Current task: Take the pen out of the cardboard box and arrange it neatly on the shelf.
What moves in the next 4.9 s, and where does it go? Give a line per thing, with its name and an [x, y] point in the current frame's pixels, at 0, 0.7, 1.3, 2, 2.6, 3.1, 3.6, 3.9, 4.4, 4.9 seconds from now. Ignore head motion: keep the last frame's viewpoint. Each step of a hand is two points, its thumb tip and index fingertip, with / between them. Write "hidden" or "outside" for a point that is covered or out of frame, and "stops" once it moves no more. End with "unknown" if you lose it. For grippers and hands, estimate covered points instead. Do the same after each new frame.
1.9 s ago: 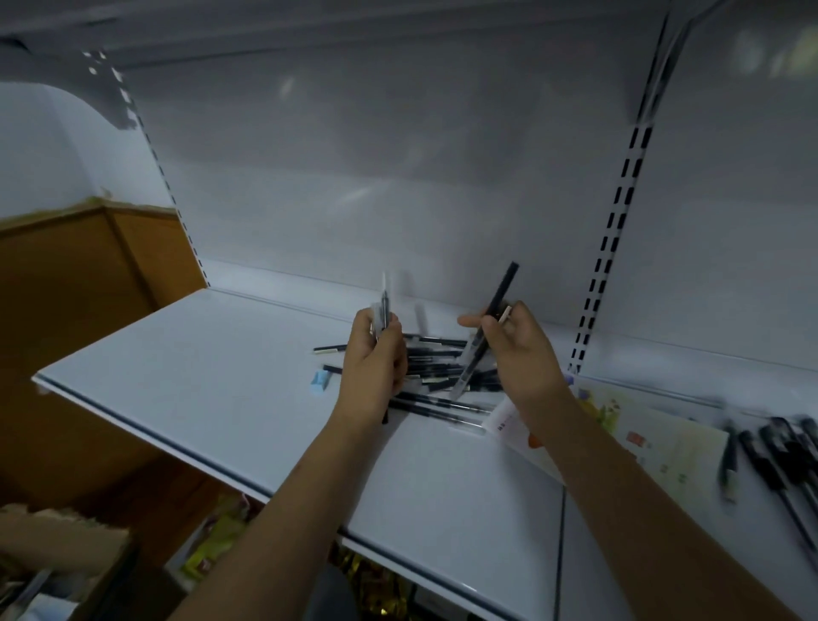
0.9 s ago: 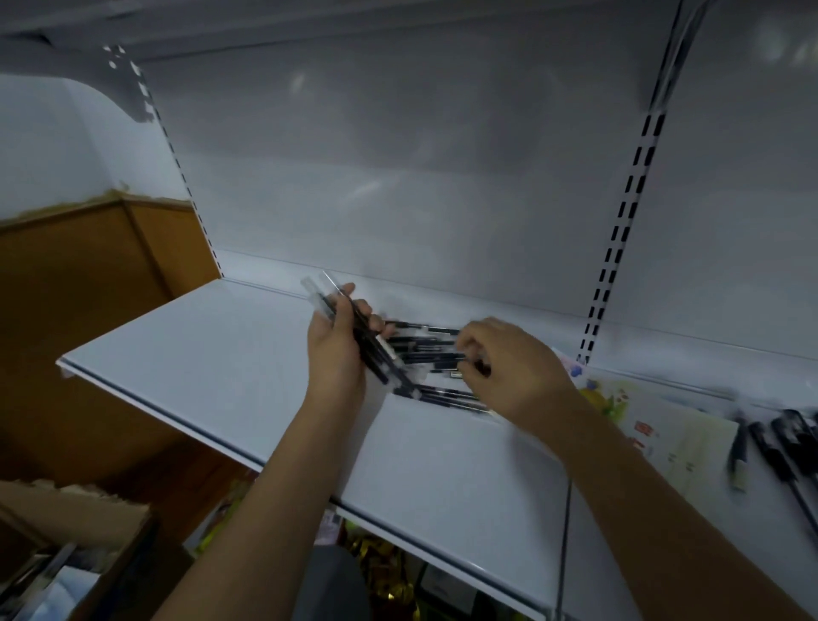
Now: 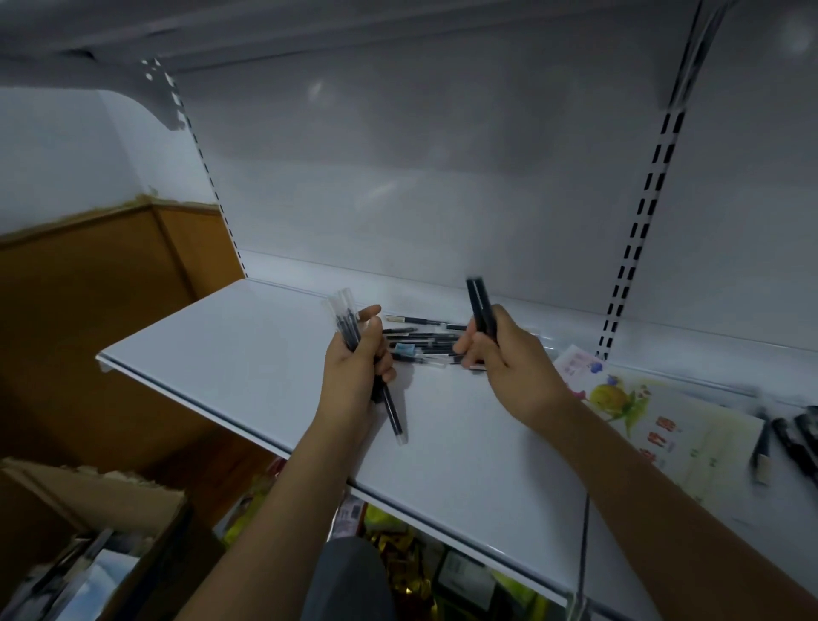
bunch of black pens with clear caps: [367, 359] [412, 350] [415, 359] [374, 337] [380, 338] [379, 338] [522, 358] [547, 333] [562, 371] [522, 381]
small handful of black pens: [482, 314] [481, 329] [480, 342] [477, 326] [475, 314] [510, 235] [558, 363] [613, 328] [675, 374] [736, 382]
notebook with snail and mushroom cover: [645, 425] [645, 425] [645, 425] [645, 425] [645, 425] [645, 425] [645, 425] [645, 425] [645, 425] [581, 457]
left hand: [376, 321]/[381, 308] [436, 353]/[428, 383] [445, 362]/[436, 383] [392, 344]/[389, 366] [398, 348]/[392, 372] [399, 344]/[396, 363] [540, 384]/[531, 381] [581, 356]/[570, 376] [595, 393]/[587, 395] [525, 398]/[501, 416]
right hand: [478, 329]/[466, 333] [464, 356]/[461, 363] [477, 306]/[485, 333] [510, 368]/[496, 349] [495, 337]/[490, 330] [525, 270]/[510, 251] [564, 360]/[567, 376] [629, 291]/[608, 303] [641, 368]/[670, 405] [713, 403]/[744, 413]

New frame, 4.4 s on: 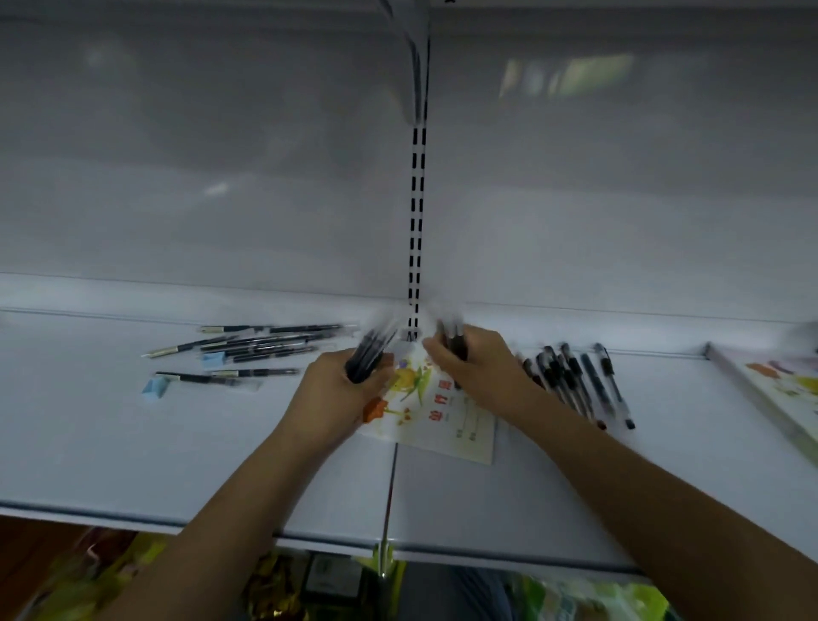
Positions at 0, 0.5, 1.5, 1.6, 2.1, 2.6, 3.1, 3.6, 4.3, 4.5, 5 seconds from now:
bunch of black pens with clear caps: [368, 353] [335, 369] [367, 326] [359, 321] [352, 327] [361, 325] [384, 326] [376, 327] [396, 315] stops
small handful of black pens: [451, 339] [498, 339] [503, 301] [485, 303] [415, 310] [359, 278] hidden hidden hidden hidden hidden
second bunch of black pens with clear caps: [249, 348] [249, 348] [249, 348] [249, 348] [249, 348] [249, 348] [246, 345] [266, 343] [286, 340] [290, 337] [271, 335]
notebook with snail and mushroom cover: [428, 405] [375, 424] [379, 429] [379, 428] [363, 429] stops
left hand: [395, 367]/[392, 370] [341, 385]/[318, 407] [390, 326]/[395, 343] [384, 324]/[394, 326] [369, 332]/[367, 341] [393, 373]/[380, 339] [207, 380]/[219, 361] [253, 350]/[257, 348] [291, 350]/[271, 346] [285, 349]/[272, 350] [272, 347]/[246, 341]
right hand: [427, 340]/[451, 365] [486, 358]/[505, 361] [491, 309]/[512, 330] [465, 293]/[463, 314] [385, 320]/[397, 329] [336, 313]/[354, 315] [349, 323]/[364, 324] [346, 323]/[347, 323] [367, 312]/[370, 318] stops

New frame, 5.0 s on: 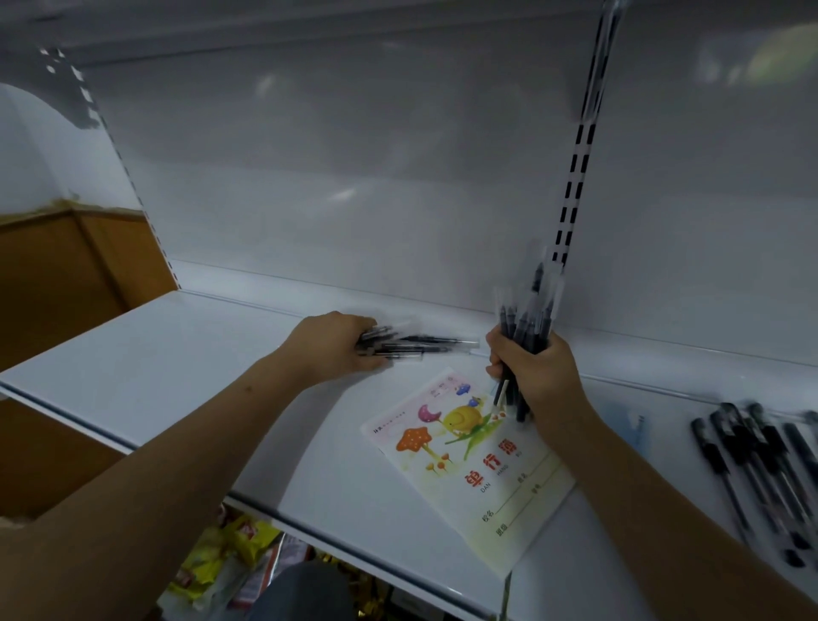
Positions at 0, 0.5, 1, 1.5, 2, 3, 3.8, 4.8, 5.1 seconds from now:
bunch of black pens with clear caps: [525, 339] [526, 337] [530, 337] [532, 339] [520, 339] [439, 331] [451, 330] [454, 324] [518, 312]
second bunch of black pens with clear caps: [390, 343] [416, 328] [428, 332] [440, 341] [348, 266] [344, 308] [365, 323] [359, 307] [369, 287]
left hand: [389, 354]/[366, 344] [414, 334]/[396, 327] [430, 344]/[412, 333] [439, 341]/[429, 338] [349, 285]/[337, 278] [343, 321]/[333, 312] [354, 333]/[353, 321] [353, 323]/[347, 319] [395, 281]/[402, 297]
right hand: [491, 330]/[492, 338] [488, 326]/[494, 336] [493, 329]/[496, 334] [496, 328]/[500, 335] [485, 329]/[487, 336] [409, 316]/[417, 325] [422, 319]/[428, 329] [423, 313]/[429, 319] [479, 297]/[484, 313]

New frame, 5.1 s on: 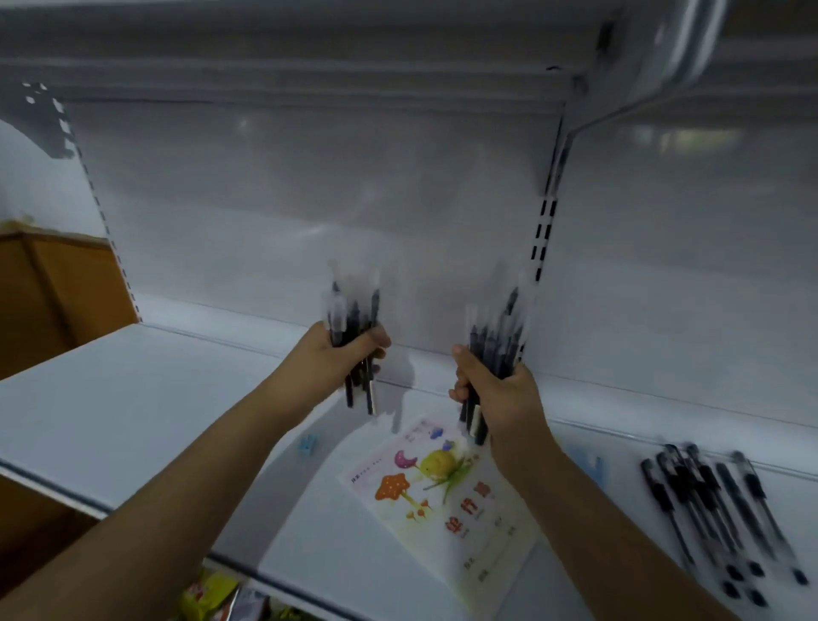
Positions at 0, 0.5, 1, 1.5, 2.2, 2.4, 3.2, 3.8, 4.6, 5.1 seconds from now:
bunch of black pens with clear caps: [493, 361] [501, 400] [510, 404] [511, 406] [499, 402] [437, 392] [436, 422] [427, 411] [396, 397] [379, 399]
second bunch of black pens with clear caps: [354, 333] [412, 392] [403, 403] [414, 409] [389, 371] [378, 366] [386, 407] [365, 397] [333, 395] [347, 397]
notebook with snail and mushroom cover: [454, 502] [454, 502] [454, 502] [454, 502] [454, 502] [454, 502] [454, 502] [454, 502] [508, 494] [574, 452]
blue and yellow cartoon notebook: [583, 467] [583, 467] [583, 467] [583, 467] [583, 467] [583, 467] [583, 467] [553, 561] [628, 591] [726, 494]
left hand: [380, 328]/[385, 344] [435, 418]/[439, 422] [447, 425]/[437, 427] [447, 426]/[451, 437] [402, 393]/[402, 404] [371, 396]/[366, 401] [416, 457]/[429, 395] [438, 458]/[448, 427] [415, 412]/[417, 407] [508, 396]/[515, 393]
right hand: [457, 346]/[462, 361] [475, 417]/[489, 415] [478, 413]/[491, 424] [473, 428]/[489, 428] [462, 419]/[463, 426] [405, 415]/[410, 418] [446, 431]/[444, 398] [486, 430]/[529, 436] [542, 451]/[560, 437] [781, 392]/[783, 409]

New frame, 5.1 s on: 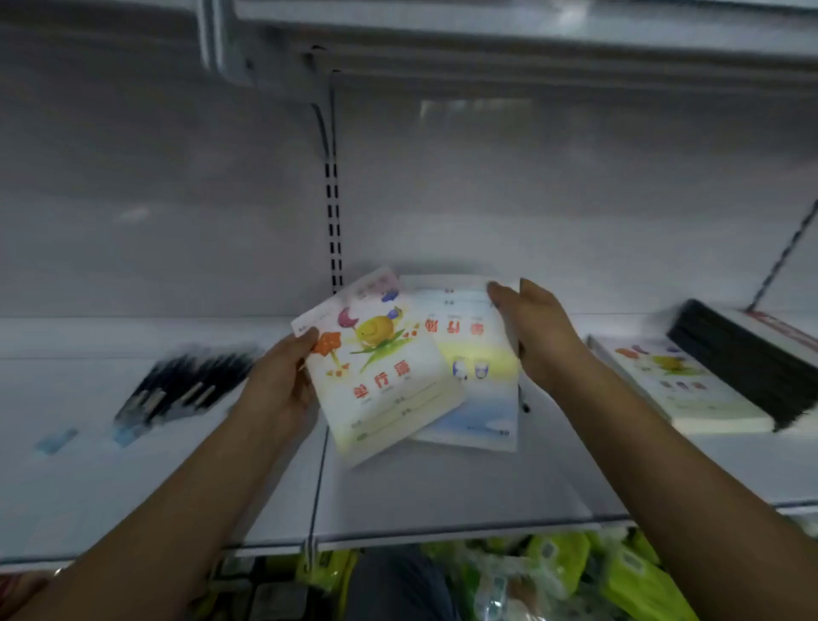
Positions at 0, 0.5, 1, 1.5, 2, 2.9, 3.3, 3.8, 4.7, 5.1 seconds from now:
bunch of black pens with clear caps: [208, 382] [208, 382] [208, 382] [208, 382] [208, 382] [208, 382] [208, 382] [241, 373] [237, 366] [228, 377]
second bunch of black pens with clear caps: [160, 388] [160, 388] [160, 388] [160, 388] [160, 388] [160, 388] [160, 388] [201, 378] [172, 390] [175, 387]
notebook with snail and mushroom cover: [380, 365] [481, 352] [491, 345] [656, 328] [730, 368] [596, 350] stops
blue and yellow cartoon notebook: [467, 362] [636, 387] [603, 398] [604, 386] [604, 386] [592, 385] [580, 378] [557, 380] stops
group of black-capped gel pens: [443, 373] [443, 373] [443, 373] [443, 373] [443, 373] [509, 381] [508, 377] stops
small light blue eraser: [128, 433] [128, 433] [128, 433] [128, 433] [128, 433] [128, 433] [128, 433] [128, 433] [128, 433] [103, 421]
left hand: [325, 335]/[333, 332] [422, 326]/[423, 320] [429, 320]/[429, 316] [560, 310]/[565, 319] [700, 438]/[689, 395] [535, 447]/[533, 389] [543, 421]/[541, 374] [227, 387]/[198, 352] [84, 436]/[99, 403] [57, 441]/[75, 417]
right hand: [492, 289]/[491, 299] [666, 401]/[712, 387] [560, 418]/[592, 426] [713, 362]/[713, 370] [738, 390]/[739, 360] [611, 372]/[600, 351] [563, 384]/[559, 365] [315, 377]/[329, 349] [125, 419]/[135, 379] [94, 423]/[95, 388]

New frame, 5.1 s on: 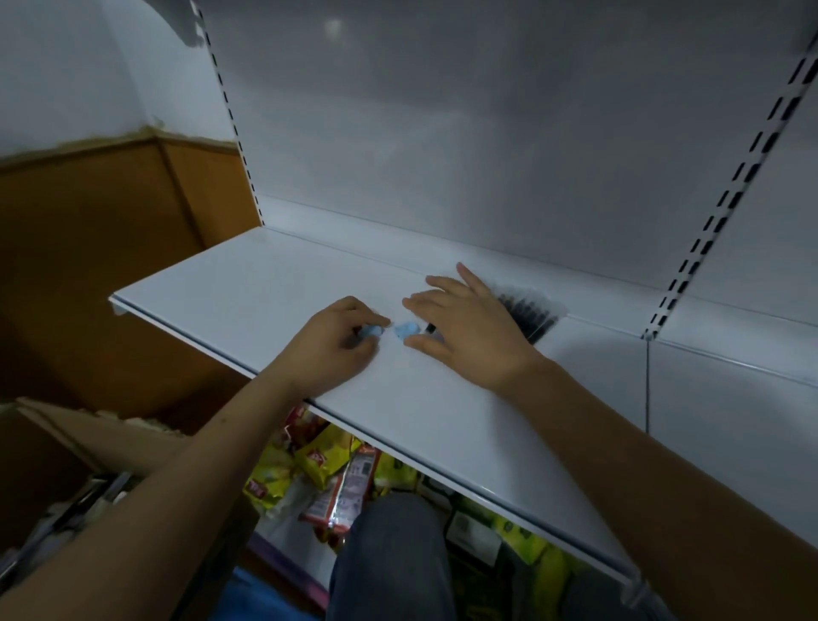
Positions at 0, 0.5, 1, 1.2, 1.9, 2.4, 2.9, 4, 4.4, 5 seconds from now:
small light blue eraser: [371, 332] [496, 306] [695, 352] [681, 354] [678, 347] hidden hidden hidden hidden hidden
small light blue eraser: [408, 330] [545, 323] [739, 366] [737, 372] [701, 353] hidden hidden hidden hidden hidden
handful of clear-capped pens: hidden hidden hidden hidden hidden hidden outside [30, 552] [9, 569] outside
few black and clear pens: hidden hidden hidden hidden hidden hidden hidden [143, 533] [106, 537] [57, 468]
blue and yellow cartoon notebook: hidden hidden hidden hidden hidden [151, 598] [151, 598] [151, 598] [59, 610] outside
left hand: [375, 336]/[388, 319] [494, 319]/[497, 299] [684, 358]/[695, 345] [668, 357]/[678, 331] [661, 357]/[657, 317] [104, 496]/[96, 435] outside [44, 588]/outside [14, 616]/outside outside
right hand: [408, 332]/[407, 298] [540, 325]/[529, 312] [737, 371]/[757, 368] [728, 379]/[762, 382] [723, 344]/[737, 336] [272, 315]/[304, 264] [21, 562]/[40, 472] [63, 498]/[79, 530] outside/[31, 541] outside/[0, 471]

